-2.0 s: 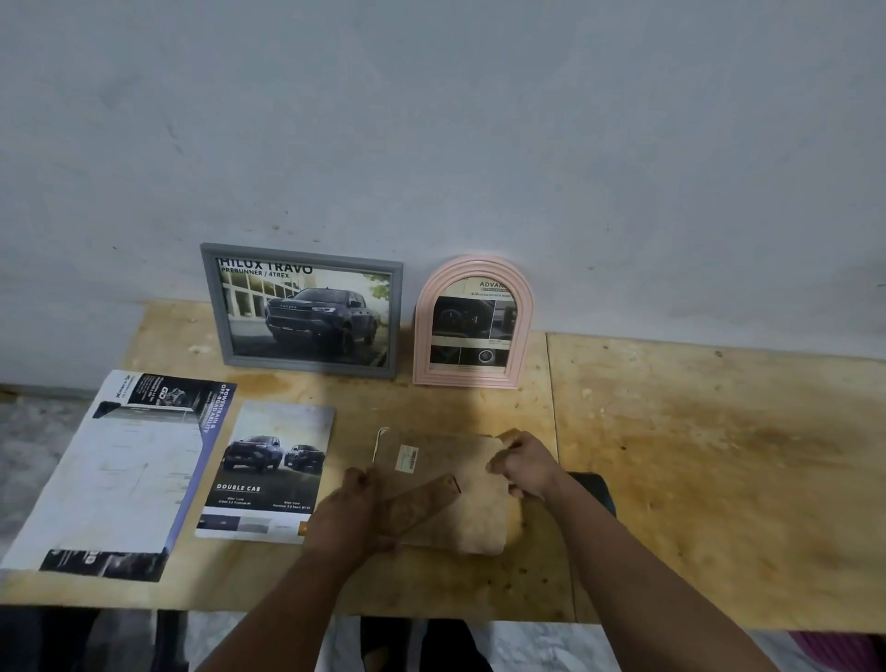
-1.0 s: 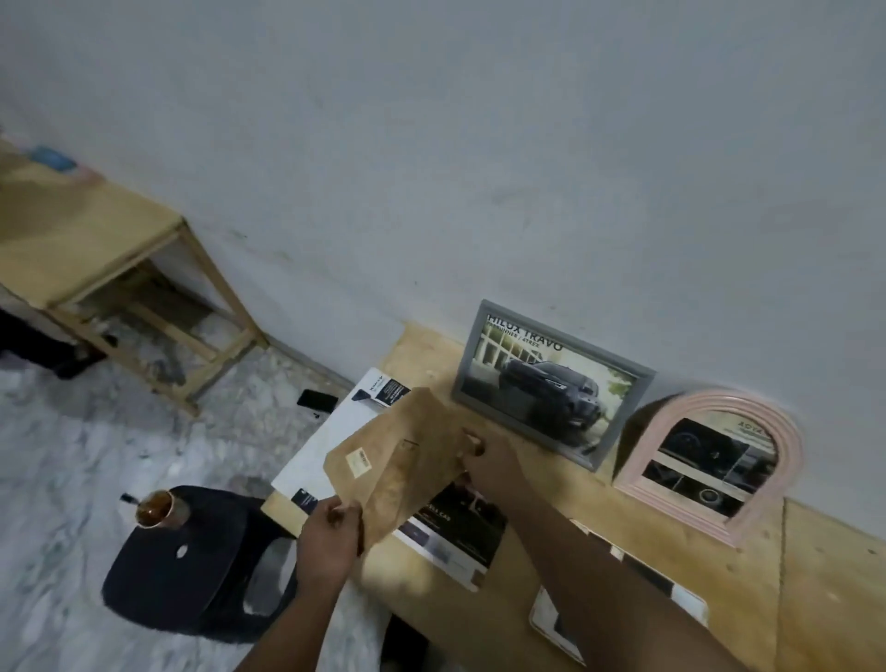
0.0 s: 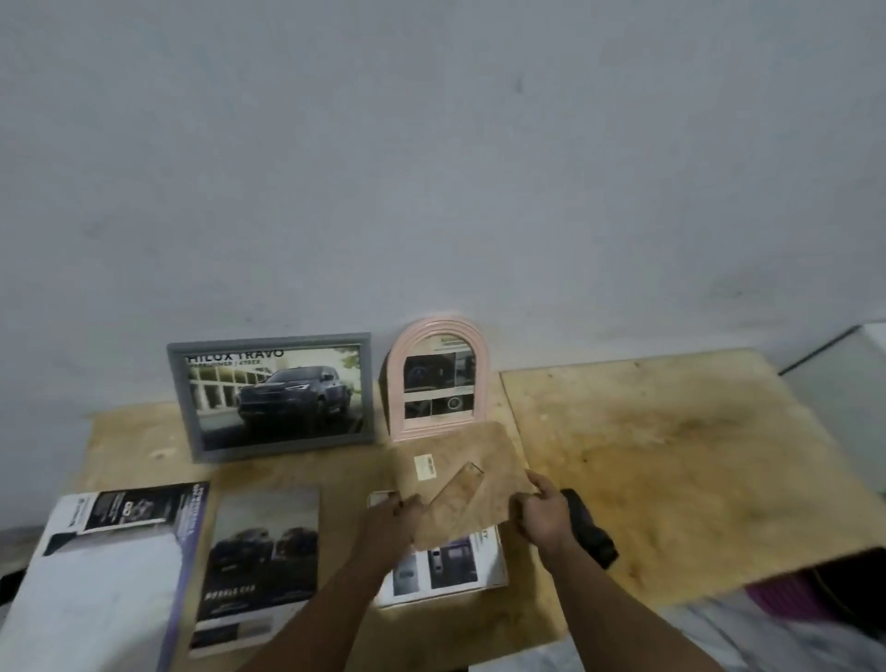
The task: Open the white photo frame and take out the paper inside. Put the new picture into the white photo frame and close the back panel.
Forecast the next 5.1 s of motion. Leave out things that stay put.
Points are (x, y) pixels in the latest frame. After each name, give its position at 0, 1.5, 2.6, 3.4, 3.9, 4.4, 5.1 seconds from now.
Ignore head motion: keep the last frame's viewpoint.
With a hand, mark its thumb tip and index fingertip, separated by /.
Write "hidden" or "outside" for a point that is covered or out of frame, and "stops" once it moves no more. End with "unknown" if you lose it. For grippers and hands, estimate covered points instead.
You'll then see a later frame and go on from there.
brown frame back panel with stand: (458, 484) (566, 459) stops
SAFETY brochure page: (440, 551) (437, 532) (123, 590) (102, 622) (109, 613) stops
DOUBLE CAB pickup truck picture: (259, 565) (259, 565) (259, 565) (246, 574) (258, 577) (363, 499) (432, 544)
left hand: (427, 500)/(421, 517) (406, 568)/(356, 537) outside outside (258, 657)/(250, 604) (311, 519)/(297, 526) (393, 590)/(370, 542)
right hand: (522, 505)/(520, 479) (471, 528)/(469, 491) (175, 525)/(160, 504) (232, 528)/(232, 486) (285, 552)/(296, 485) (405, 482)/(399, 481) (489, 543)/(495, 526)

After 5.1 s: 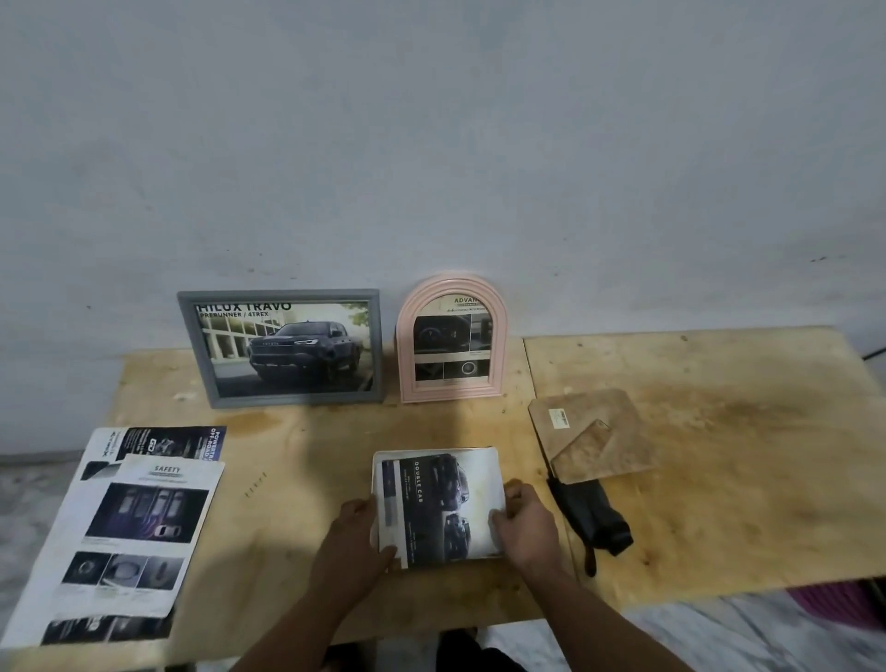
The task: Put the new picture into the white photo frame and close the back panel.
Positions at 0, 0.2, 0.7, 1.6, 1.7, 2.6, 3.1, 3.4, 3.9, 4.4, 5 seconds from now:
brown frame back panel with stand: (592, 435) (592, 435) (592, 435) (583, 427) (563, 441) (441, 500) stops
left hand: (395, 547)/(377, 498) (396, 553)/(375, 496) (403, 546)/(379, 488) (414, 535)/(376, 495) (407, 533)/(371, 491) (399, 532)/(388, 503) (411, 529)/(397, 460) (417, 522)/(405, 464) (408, 531)/(398, 471) (405, 532)/(393, 473) (416, 606)/(416, 520)
right hand: (496, 514)/(504, 497) (491, 512)/(503, 505) (543, 450)/(551, 459) (634, 431)/(637, 414) (613, 443)/(612, 421) (488, 499)/(500, 477) (479, 500)/(474, 457) (464, 514)/(476, 459) (491, 532)/(477, 465) (494, 526)/(476, 460) (499, 490)/(501, 502)

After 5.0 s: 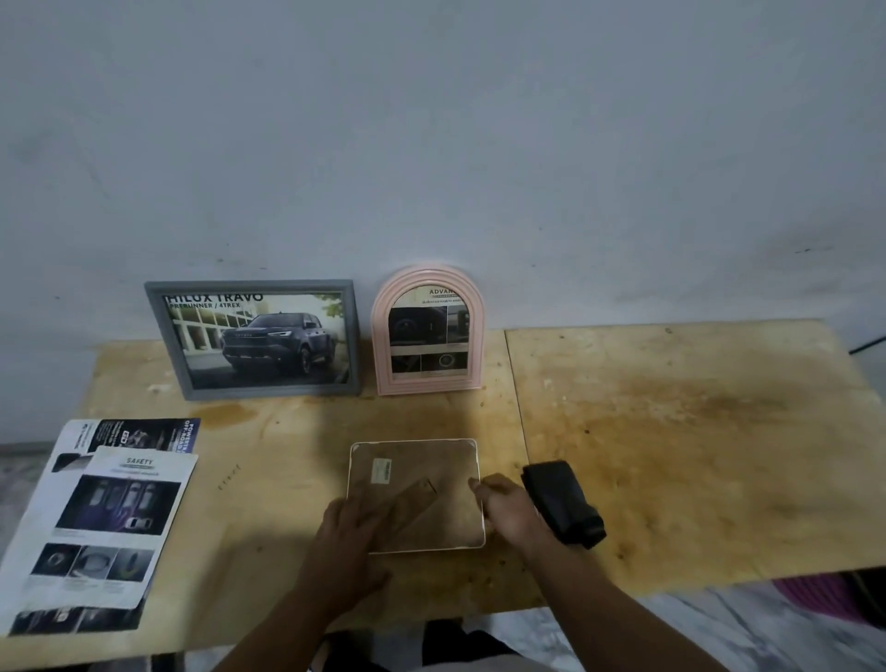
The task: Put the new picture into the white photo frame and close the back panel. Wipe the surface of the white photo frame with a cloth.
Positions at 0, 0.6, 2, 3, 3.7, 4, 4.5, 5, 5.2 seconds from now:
white photo frame: (414, 496) (415, 438) (402, 475) stops
DOUBLE CAB pickup truck picture: hidden (417, 438) (402, 475) stops
black folded cloth: (562, 503) (555, 505) (477, 496) (388, 484) (396, 470) (407, 452) (423, 421) (425, 430) (426, 432)
left hand: (385, 598)/(389, 513) (375, 456)/(385, 462) (386, 525)/(348, 479) (384, 543)/(352, 484) stops
right hand: (472, 484)/(474, 495) (554, 469)/(568, 465) (482, 475)/(471, 490) (388, 486)/(377, 485) (399, 483)/(388, 466) (410, 478)/(405, 458) (422, 441)/(420, 423) (428, 444)/(423, 431) (422, 453)/(427, 442)

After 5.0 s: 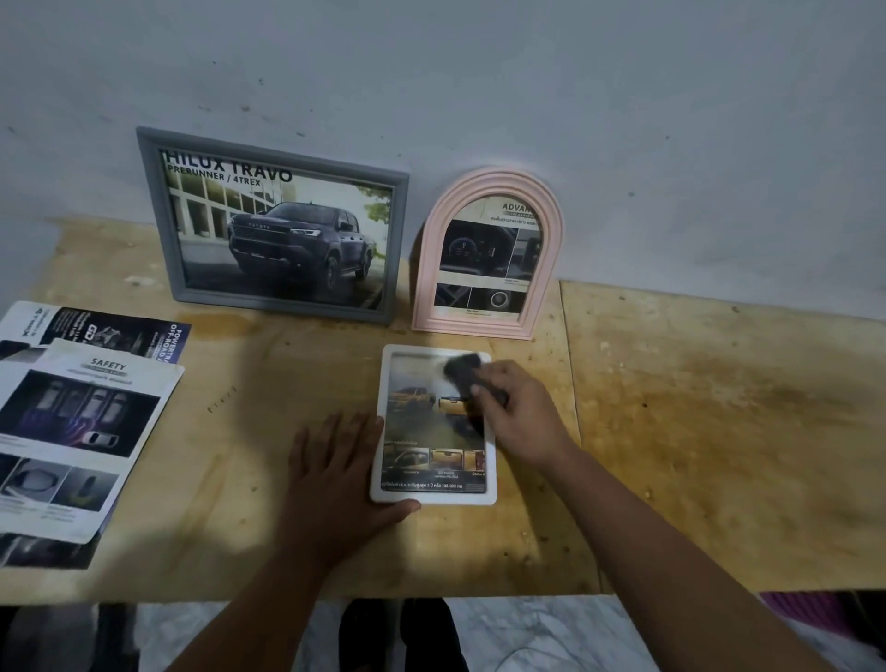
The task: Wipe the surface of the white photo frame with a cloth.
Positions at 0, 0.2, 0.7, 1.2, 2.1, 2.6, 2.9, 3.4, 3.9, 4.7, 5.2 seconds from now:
black folded cloth: (467, 376) (463, 380) (460, 375) (468, 382) (407, 465) (461, 437) (429, 472) (463, 371) (401, 457) (426, 370) (438, 350)
right hand: (477, 390)/(470, 375) (462, 401)/(467, 390) (465, 386)/(464, 371) (474, 392)/(475, 372) (420, 501)/(405, 475) (469, 473)/(470, 463) (429, 503)/(426, 491) (464, 382)/(465, 369) (420, 472)/(401, 453) (438, 397)/(428, 378) (446, 389)/(438, 362)

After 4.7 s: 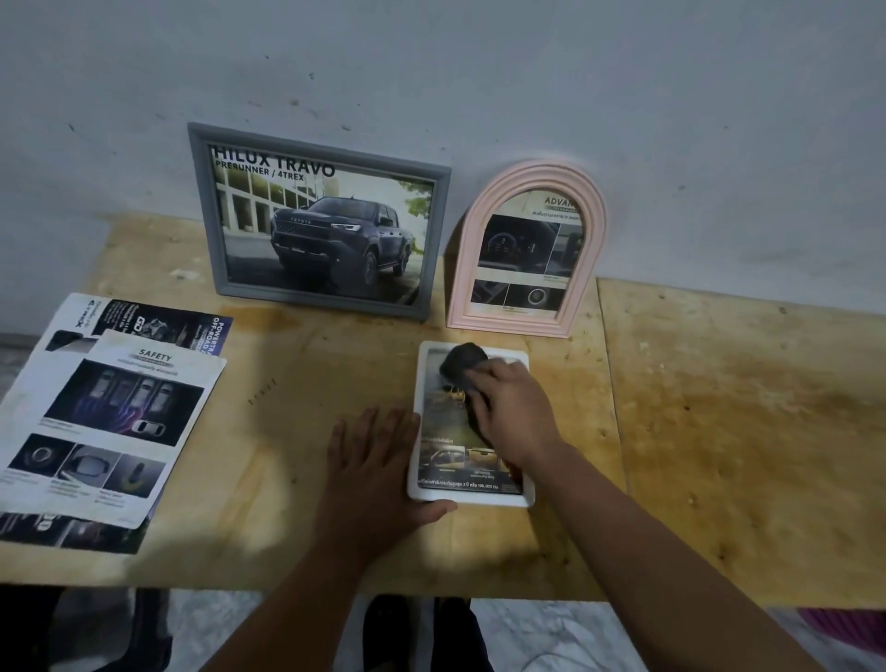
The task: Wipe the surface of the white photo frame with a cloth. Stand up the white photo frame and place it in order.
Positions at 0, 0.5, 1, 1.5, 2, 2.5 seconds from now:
black folded cloth: (464, 367) (475, 347) (454, 465) (444, 385) (631, 495) (665, 487)
left hand: (451, 508)/(410, 423) (451, 504)/(413, 422) (446, 506)/(410, 424) (448, 510)/(411, 426) (452, 498)/(411, 418) (458, 452)/(418, 417)
right hand: (476, 395)/(465, 376) (484, 387)/(476, 359) (458, 517)/(455, 498) (454, 424)/(446, 400) (655, 483)/(628, 482) (684, 478)/(718, 453)

